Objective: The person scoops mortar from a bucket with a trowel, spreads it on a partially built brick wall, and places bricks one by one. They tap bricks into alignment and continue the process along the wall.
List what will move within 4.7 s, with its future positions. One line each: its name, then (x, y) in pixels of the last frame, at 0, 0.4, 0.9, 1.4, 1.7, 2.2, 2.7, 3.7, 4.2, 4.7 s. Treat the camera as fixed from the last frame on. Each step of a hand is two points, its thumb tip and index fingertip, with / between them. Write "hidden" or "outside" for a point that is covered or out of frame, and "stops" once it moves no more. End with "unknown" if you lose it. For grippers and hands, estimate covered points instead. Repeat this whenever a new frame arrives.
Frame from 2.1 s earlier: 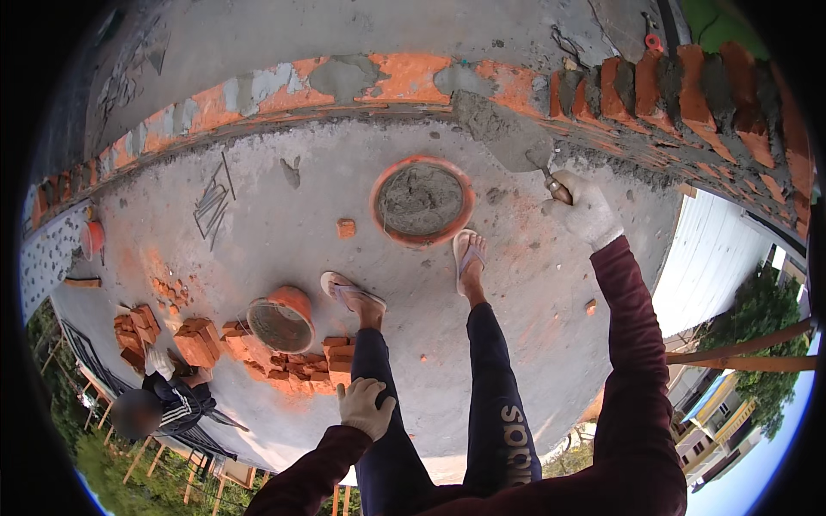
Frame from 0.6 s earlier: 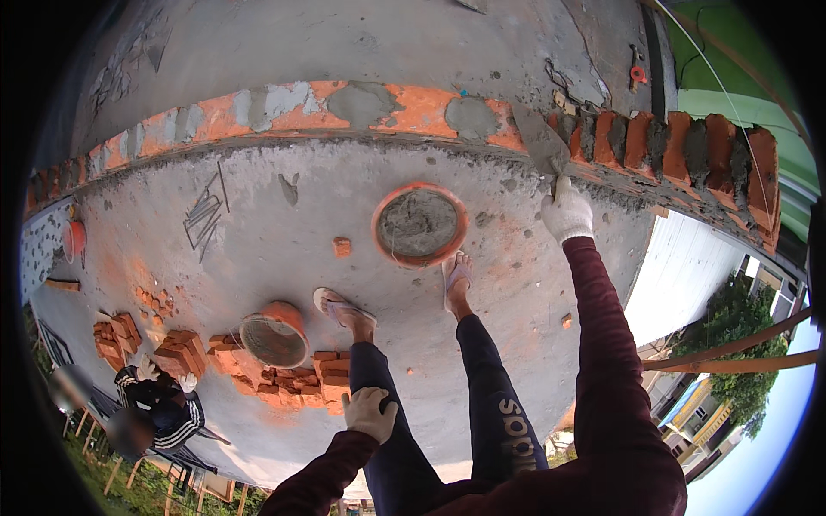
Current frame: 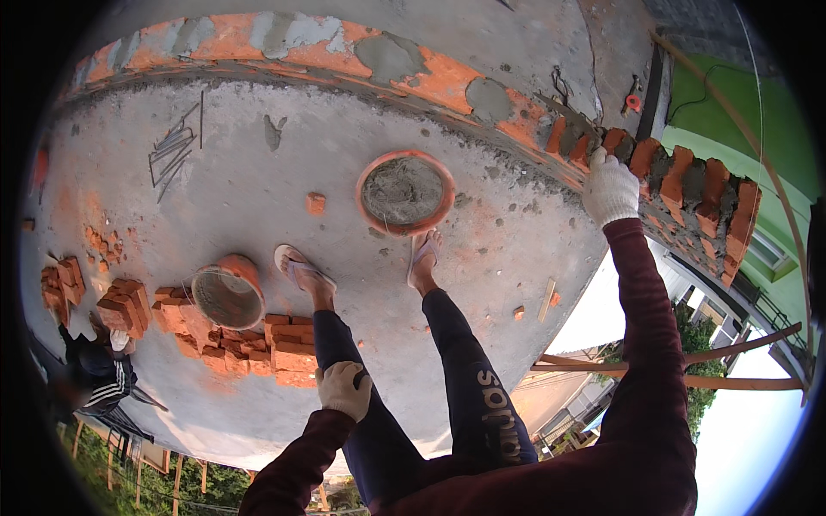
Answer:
steel trowel with wooden handle: (581, 130) (521, 155) (519, 167) (391, 178) (424, 167) (533, 215) (403, 156) (99, 103) hidden hidden
orange mortar bucket with wire handle: (404, 192) (404, 192) (404, 192) (404, 192) (404, 192) (458, 230) (354, 183) (147, 110) (78, 151) hidden
left hand: (368, 381)/(361, 371) (368, 379)/(361, 369) (367, 379)/(360, 369) (363, 376)/(354, 365) (365, 374)/(353, 363) (265, 448)/(285, 405) unknown
right hand: (595, 179)/(603, 157) (527, 174)/(531, 167) (526, 193)/(528, 186) (381, 217)/(390, 217) (404, 206)/(409, 206) (499, 245)/(504, 252) (458, 187)/(460, 217) (104, 72)/(95, 105) unknown

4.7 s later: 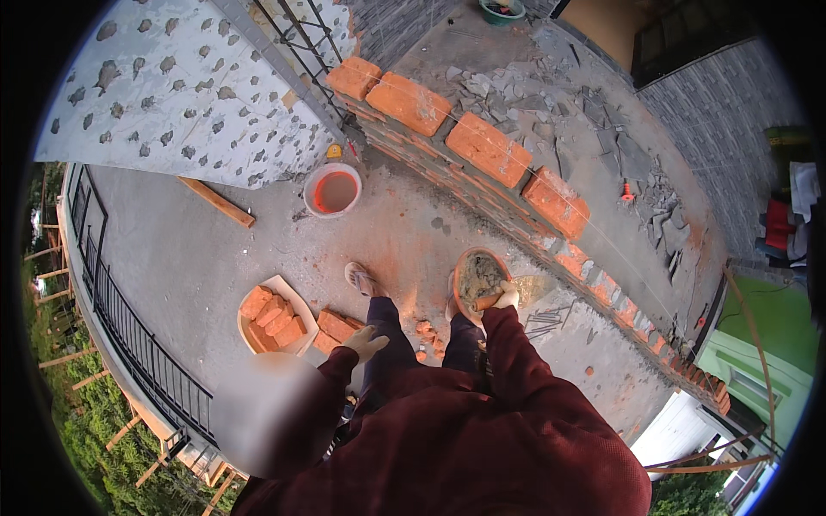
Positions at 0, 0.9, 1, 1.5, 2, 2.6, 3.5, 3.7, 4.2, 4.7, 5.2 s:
steel trowel with wooden handle: (519, 292) (382, 222) (365, 221) (418, 223) (402, 243) (413, 225) (432, 178) (437, 168) (427, 139) (414, 146) (418, 227)
orange mortar bucket with wire handle: (481, 283) (384, 232) stops
left hand: (387, 340)/(374, 325) (386, 325)/(373, 318) (390, 320)/(380, 316) (367, 253)/(364, 243) (347, 278)/(350, 279) (339, 266)/(346, 267) (348, 254)/(354, 251) (344, 251)/(352, 248) (342, 247)/(352, 244) (342, 248)/(353, 245) (368, 242)/(358, 239)
right hand: (501, 277)/(497, 275) (367, 243)/(372, 244) (359, 251)/(367, 247) (430, 238)/(438, 233) (416, 257)/(421, 253) (430, 244)/(435, 236) (433, 200)/(441, 190) (437, 189)/(443, 182) (423, 174)/(428, 165) (413, 175)/(417, 173) (433, 233)/(440, 230)

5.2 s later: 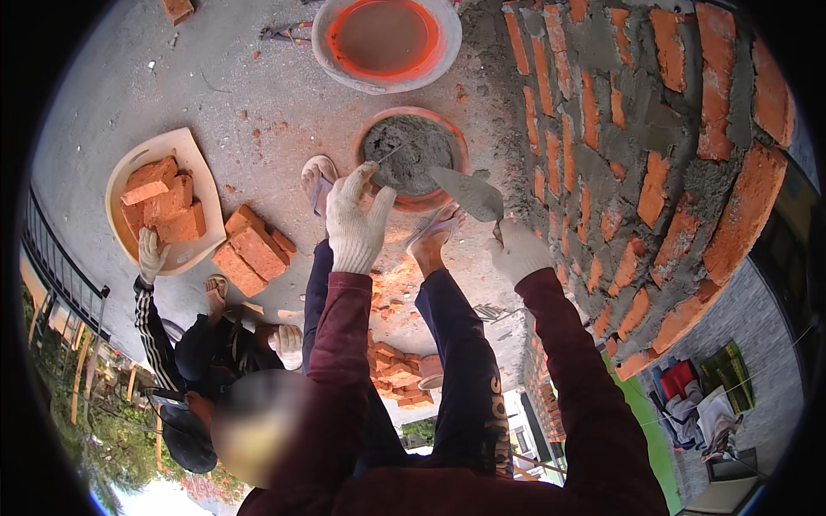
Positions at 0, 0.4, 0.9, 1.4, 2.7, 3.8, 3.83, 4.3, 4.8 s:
steel trowel with wooden handle: (475, 200) (437, 187) (466, 217) (691, 249) (653, 222) (466, 183) (461, 183) (423, 190) (435, 223)
left hand: (391, 193)/(367, 166) (377, 191)/(355, 161) (295, 181)/(299, 169) (295, 164)/(307, 150) (318, 161)/(331, 149) (343, 173)/(354, 161) (334, 174)/(346, 162) (315, 180)/(328, 171) (307, 212)/(315, 197)
right hand: (498, 238)/(508, 237) (452, 214)/(456, 208) (495, 270)/(498, 258) (691, 313)/(664, 299) (591, 264)/(595, 264) (477, 216)/(486, 214) (473, 216)/(482, 213) (432, 223)/(438, 221) (454, 265)/(459, 253)

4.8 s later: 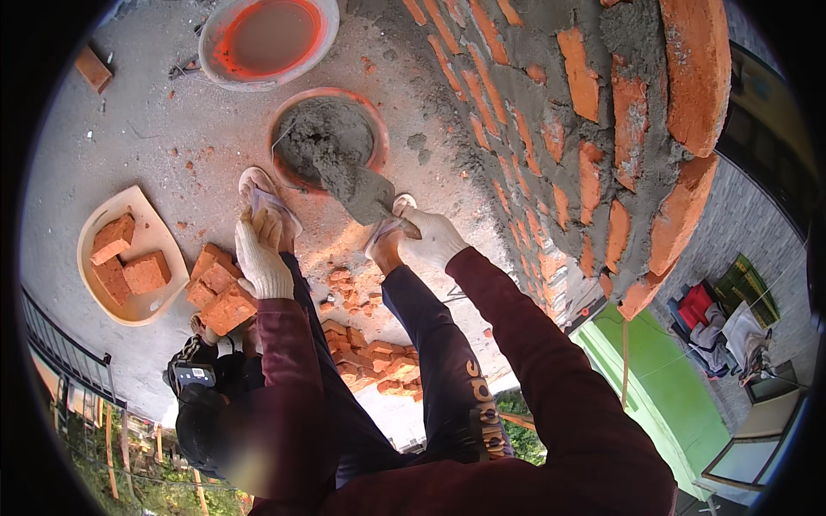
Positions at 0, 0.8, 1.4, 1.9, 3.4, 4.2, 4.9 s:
steel trowel with wooden handle: (369, 199) (587, 237) (568, 220) (444, 218) (329, 166) (571, 320) hidden
left hand: (237, 222)/(247, 207) (354, 349)/(330, 329) (345, 343)/(326, 329) (339, 342)/(317, 328) (332, 357)/(314, 340) (247, 338)/(227, 311) (213, 410)/(211, 389)
right hand: (401, 236)/(404, 223) (555, 307)/(566, 300) (552, 258)/(564, 249) (457, 266)/(469, 258) (359, 201)/(364, 193) (578, 430)/(577, 391) (786, 167)/(772, 120)

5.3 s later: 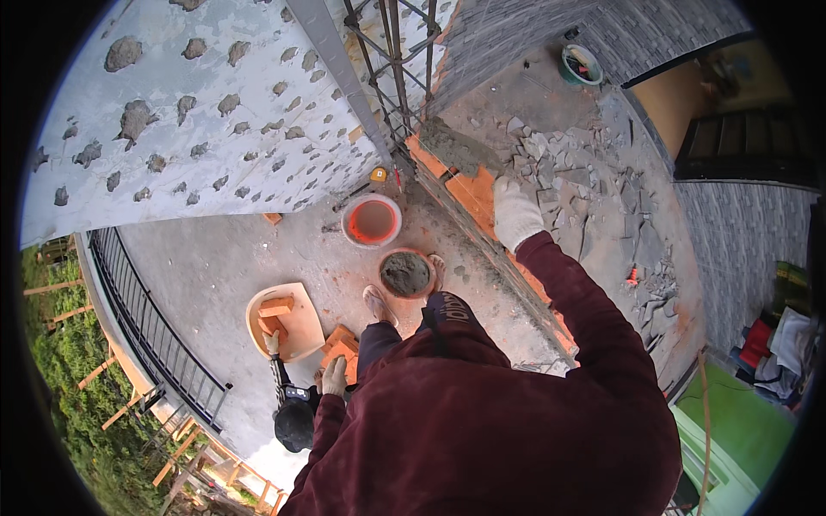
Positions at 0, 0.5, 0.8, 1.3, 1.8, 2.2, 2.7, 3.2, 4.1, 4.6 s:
steel trowel with wooden handle: (475, 157) (479, 153) (504, 180) (501, 192) (481, 166) (485, 187) (490, 183) (484, 182) (450, 279) (431, 261)
left hand: (342, 361)/(341, 355) (339, 350)/(341, 346) (348, 343)/(351, 340) (343, 337)/(346, 333) (352, 340)/(357, 340) (359, 348)/(361, 339) (367, 351)/(368, 347) (372, 338)/(373, 333) (412, 381)/(398, 360) (411, 378)/(403, 369)
right hand: (506, 212)/(505, 188) (503, 191)/(500, 168) (526, 203)/(522, 206) (526, 217)/(525, 227) (506, 188)/(510, 198) (510, 205)/(514, 209) (513, 200)/(523, 204) (506, 199)/(516, 199) (466, 302)/(478, 294) (445, 277)/(446, 272)

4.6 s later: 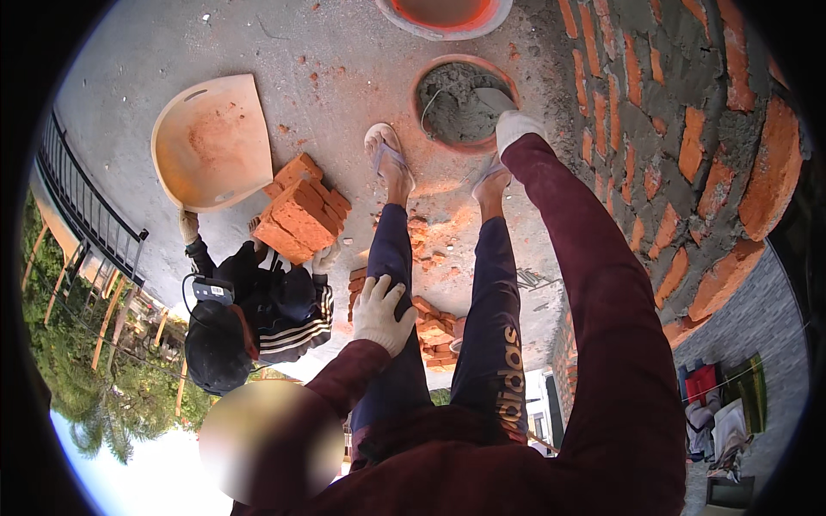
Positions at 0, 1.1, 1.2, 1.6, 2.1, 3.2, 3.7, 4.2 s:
steel trowel with wooden handle: (496, 103) (461, 133) (478, 151) (676, 287) (776, 213) (698, 246) (628, 210) (494, 107)
left hand: (413, 312)/(399, 286) (402, 308)/(393, 284) (403, 301)/(394, 276) (410, 278)/(400, 251) (397, 271)/(388, 243) (407, 266)/(396, 241) (415, 273)/(398, 248) (424, 287)/(409, 270)
right hand: (509, 139)/(513, 132) (478, 188)/(486, 180) (498, 212)/(502, 198) (646, 368)/(651, 338) (726, 275)/(761, 265) (662, 303)/(650, 280) (591, 272)/(589, 261) (505, 144)/(514, 136)

